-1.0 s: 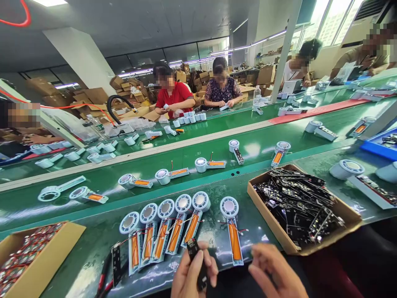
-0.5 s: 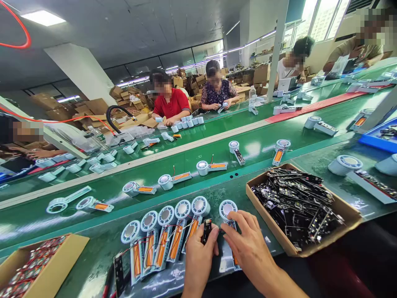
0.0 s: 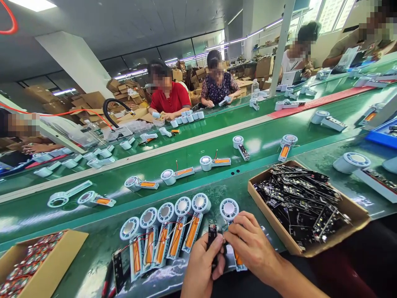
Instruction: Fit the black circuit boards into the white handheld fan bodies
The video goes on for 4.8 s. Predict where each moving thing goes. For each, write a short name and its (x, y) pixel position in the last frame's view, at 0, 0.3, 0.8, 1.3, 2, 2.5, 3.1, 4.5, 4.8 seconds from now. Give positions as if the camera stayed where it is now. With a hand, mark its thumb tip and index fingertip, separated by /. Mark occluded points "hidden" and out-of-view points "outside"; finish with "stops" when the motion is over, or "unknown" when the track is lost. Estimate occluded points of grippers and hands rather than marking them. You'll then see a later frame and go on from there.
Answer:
black circuit board: (212, 242) (215, 242) (219, 242) (221, 245) (216, 241) (215, 242) (213, 240) (216, 242) (218, 242)
left hand: (223, 233)/(222, 249) (220, 238)/(219, 227) (220, 245)/(220, 230) (223, 252)/(224, 231) (221, 239)/(221, 228) (224, 236)/(224, 235) (225, 230)/(224, 234) (221, 240)/(222, 222) (221, 241)/(222, 222)
right hand: (229, 240)/(223, 239) (230, 233)/(227, 242) (224, 236)/(226, 245) (223, 234)/(226, 246) (237, 237)/(232, 236) (230, 235)/(224, 229) (230, 235)/(225, 238) (228, 230)/(227, 242) (229, 231)/(229, 242)

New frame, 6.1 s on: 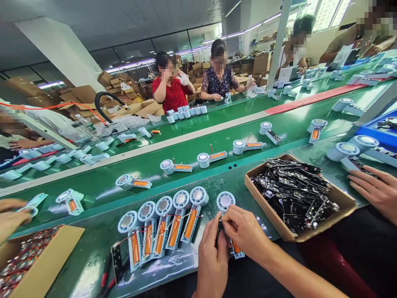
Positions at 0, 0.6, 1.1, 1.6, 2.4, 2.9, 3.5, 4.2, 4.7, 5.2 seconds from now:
black circuit board: (220, 230) (217, 228) (217, 229) (216, 233) (221, 230) (226, 221) (237, 214) (233, 214) (239, 221) (244, 224)
left hand: (222, 230)/(222, 213) (223, 226)/(216, 212) (220, 226)/(218, 216) (218, 230)/(220, 216) (219, 236)/(225, 216) (226, 225)/(215, 198) (228, 219)/(225, 197) (225, 219)/(221, 198) (224, 218)/(218, 191) (226, 215)/(219, 193)
right hand: (228, 219)/(227, 230) (236, 222)/(229, 225) (227, 221)/(225, 225) (228, 221)/(222, 225) (228, 218)/(225, 227) (232, 215)/(215, 206) (250, 223)/(247, 223) (242, 221)/(229, 211) (240, 225)/(238, 227) (240, 225)/(237, 219)

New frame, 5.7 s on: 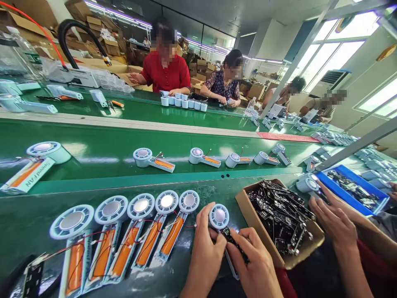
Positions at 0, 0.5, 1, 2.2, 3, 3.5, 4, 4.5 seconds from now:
black circuit board: (235, 243) (236, 242) (238, 240) (230, 239) (226, 238) (231, 250) (229, 246) (232, 255)
left hand: (217, 234)/(215, 205) (220, 248)/(223, 232) (209, 254)/(219, 233) (210, 223)/(215, 205) (212, 229)/(212, 208) (219, 232)/(214, 208) (217, 231)/(215, 207) (215, 236)/(214, 213)
right hand: (233, 245)/(227, 234) (234, 240)/(229, 233) (236, 236)/(229, 237) (228, 238)/(223, 232) (225, 241)/(222, 230) (243, 264)/(235, 247) (238, 259)/(229, 249) (229, 251)/(221, 240)

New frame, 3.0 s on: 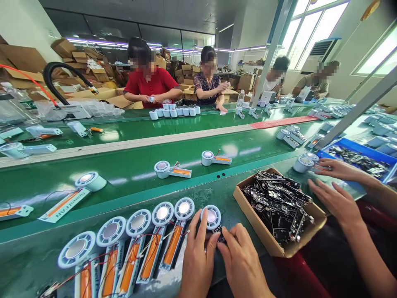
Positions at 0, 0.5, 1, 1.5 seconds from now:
black circuit board: (223, 238) (230, 249) (228, 246) (231, 255)
right hand: (223, 241)/(219, 231) (242, 261)/(233, 246) (237, 258)/(228, 249) (226, 251)/(220, 241)

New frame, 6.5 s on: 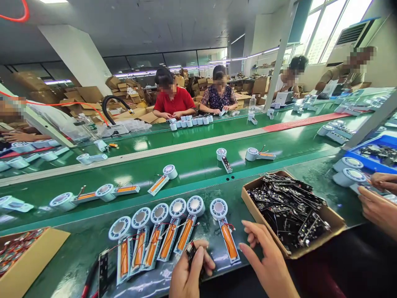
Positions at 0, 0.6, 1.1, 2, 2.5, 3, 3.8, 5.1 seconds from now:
black circuit board: (195, 258) (236, 231) (224, 229) (209, 238) (215, 240) (216, 241) (215, 242) (208, 243)
left hand: (202, 247)/(208, 247) (223, 237)/(238, 226) (229, 227)/(234, 230) (220, 232)/(220, 239) (223, 239)/(224, 241) (222, 241)/(225, 245) (221, 243)/(224, 243) (217, 237)/(216, 235)
right hand: (244, 246)/(241, 227) (229, 208)/(229, 215) (234, 206)/(231, 215) (228, 231)/(222, 240) (225, 235)/(221, 242) (226, 234)/(222, 243) (222, 235)/(223, 249) (228, 236)/(220, 236)

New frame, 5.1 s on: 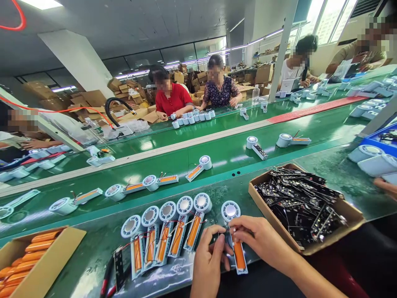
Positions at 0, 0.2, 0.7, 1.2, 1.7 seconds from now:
left hand: (225, 234)/(225, 231) (225, 232)/(223, 226) (227, 235)/(228, 237) (225, 236)/(225, 225) (225, 238)/(227, 223)
right hand: (236, 232)/(228, 232) (234, 226)/(231, 228) (231, 236)/(229, 244) stops

